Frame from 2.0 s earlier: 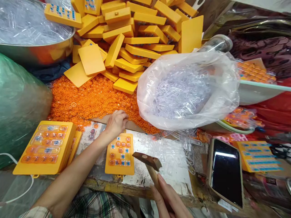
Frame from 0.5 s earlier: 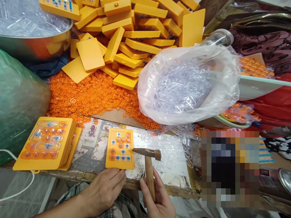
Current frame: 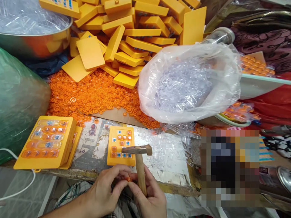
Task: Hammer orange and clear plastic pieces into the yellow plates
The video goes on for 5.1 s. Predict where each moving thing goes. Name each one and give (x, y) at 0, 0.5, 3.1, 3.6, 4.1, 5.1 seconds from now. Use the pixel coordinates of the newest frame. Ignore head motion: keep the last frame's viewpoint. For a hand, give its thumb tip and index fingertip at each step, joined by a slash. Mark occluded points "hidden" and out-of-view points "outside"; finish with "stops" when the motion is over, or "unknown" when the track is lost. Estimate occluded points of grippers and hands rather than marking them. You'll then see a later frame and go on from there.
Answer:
wooden-handled hammer: (140, 167) (143, 163) (161, 166) hidden hidden (164, 161)
small orange plastic ring: (129, 179) (123, 171) hidden hidden hidden hidden
left hand: (125, 181)/(132, 171) (120, 171)/(125, 159) (123, 107)/(124, 109) (129, 157)/(137, 152) (128, 156)/(134, 146) (136, 134)/(141, 139)
right hand: (133, 180)/(139, 162) (138, 177)/(144, 161) (158, 178)/(163, 165) unknown

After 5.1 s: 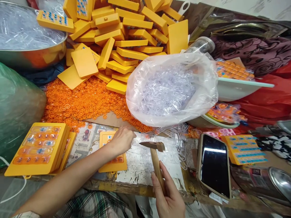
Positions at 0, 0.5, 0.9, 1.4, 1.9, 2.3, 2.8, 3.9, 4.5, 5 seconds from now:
wooden-handled hammer: (156, 163) (139, 164) (132, 162) (130, 161) (144, 150) (141, 146) (152, 158) stops
yellow plastic plate with blue dots: (112, 153) (112, 153) (112, 153) (112, 153) (112, 151) (114, 151) hidden (113, 160) (115, 161) (114, 156)
clear oblong plastic piece: hidden hidden hidden hidden hidden hidden hidden (112, 149) (113, 147) (114, 143)
left hand: (129, 137)/(133, 142) (118, 147)/(124, 139) (117, 147)/(121, 136) (115, 147)/(120, 136) (111, 161)/(101, 130) (108, 172)/(110, 133) unknown
right hand: (153, 176)/(158, 161) (143, 181)/(143, 164) (139, 180)/(136, 162) (139, 180)/(134, 161) (146, 158)/(147, 146) (151, 138)/(149, 132) (148, 126)/(147, 122) (115, 149)/(114, 147) (184, 133)/(176, 129) (144, 141)/(135, 134)

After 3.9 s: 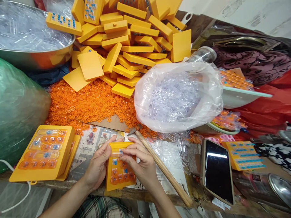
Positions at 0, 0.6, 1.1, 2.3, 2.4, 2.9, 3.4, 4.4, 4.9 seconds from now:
yellow plastic plate with blue dots: (121, 166) (121, 167) (121, 162) (121, 162) (122, 163) (120, 159) (121, 161) (119, 156) (121, 173)
clear oblong plastic piece: (118, 154) (118, 151) (119, 148) (119, 148) (118, 150) (117, 146) (117, 150) (124, 143) hidden
clear oblong plastic piece: hidden hidden hidden hidden (176, 144) (124, 162) (123, 168) hidden hidden
left hand: (110, 144)/(115, 135) (112, 142)/(114, 135) (115, 142)/(114, 133) (116, 143)/(113, 132) (118, 149)/(112, 134) (118, 150)/(113, 134) (127, 167)/(113, 136) (107, 153)/(109, 143) (115, 146)/(120, 147)
right hand: (122, 154)/(121, 152) (188, 139)/(180, 134) (151, 147)/(142, 140) (169, 148)/(166, 142) (171, 148)/(169, 140) (129, 165)/(126, 161) (128, 166)/(138, 168) (163, 103)/(160, 100) (181, 104)/(179, 96)

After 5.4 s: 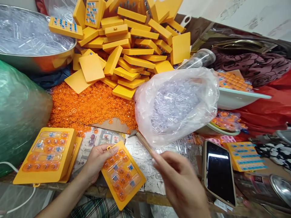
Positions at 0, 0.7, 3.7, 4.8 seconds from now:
wooden-handled hammer: (155, 155) (155, 155) (154, 154) (140, 167)
yellow plastic plate with blue dots: (122, 174) (121, 173) (39, 155) (39, 155)
yellow plastic plate with blue dots: hidden hidden (124, 171) (122, 166)
clear oblong plastic piece: (152, 155) (128, 174) hidden hidden
left hand: (119, 147)/(123, 149) (116, 154)/(118, 147) (127, 149)/(127, 144) (115, 150)/(120, 142)
right hand: (159, 168)/(151, 152) (132, 168)/(136, 163) (160, 162)/(159, 151) (147, 186)/(144, 168)

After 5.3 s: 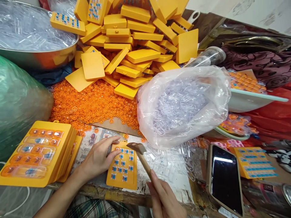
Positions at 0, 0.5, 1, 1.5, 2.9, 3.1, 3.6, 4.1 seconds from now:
wooden-handled hammer: (146, 166) (153, 168) (149, 167) (139, 167) (151, 177) (143, 172) (145, 172) (141, 171)
left hand: (117, 147)/(121, 138) (126, 136)/(130, 138) (121, 131)/(127, 127) (120, 151)/(124, 133) (125, 151)/(132, 137) (126, 153)/(133, 138) (123, 153)/(130, 134) (122, 153)/(127, 134)
right hand: (153, 186)/(151, 168) (156, 187)/(159, 173) (152, 187)/(154, 171) (153, 192)/(146, 172) (154, 196)/(158, 180) (153, 193)/(151, 174) (156, 195)/(152, 176) (153, 194)/(148, 173)

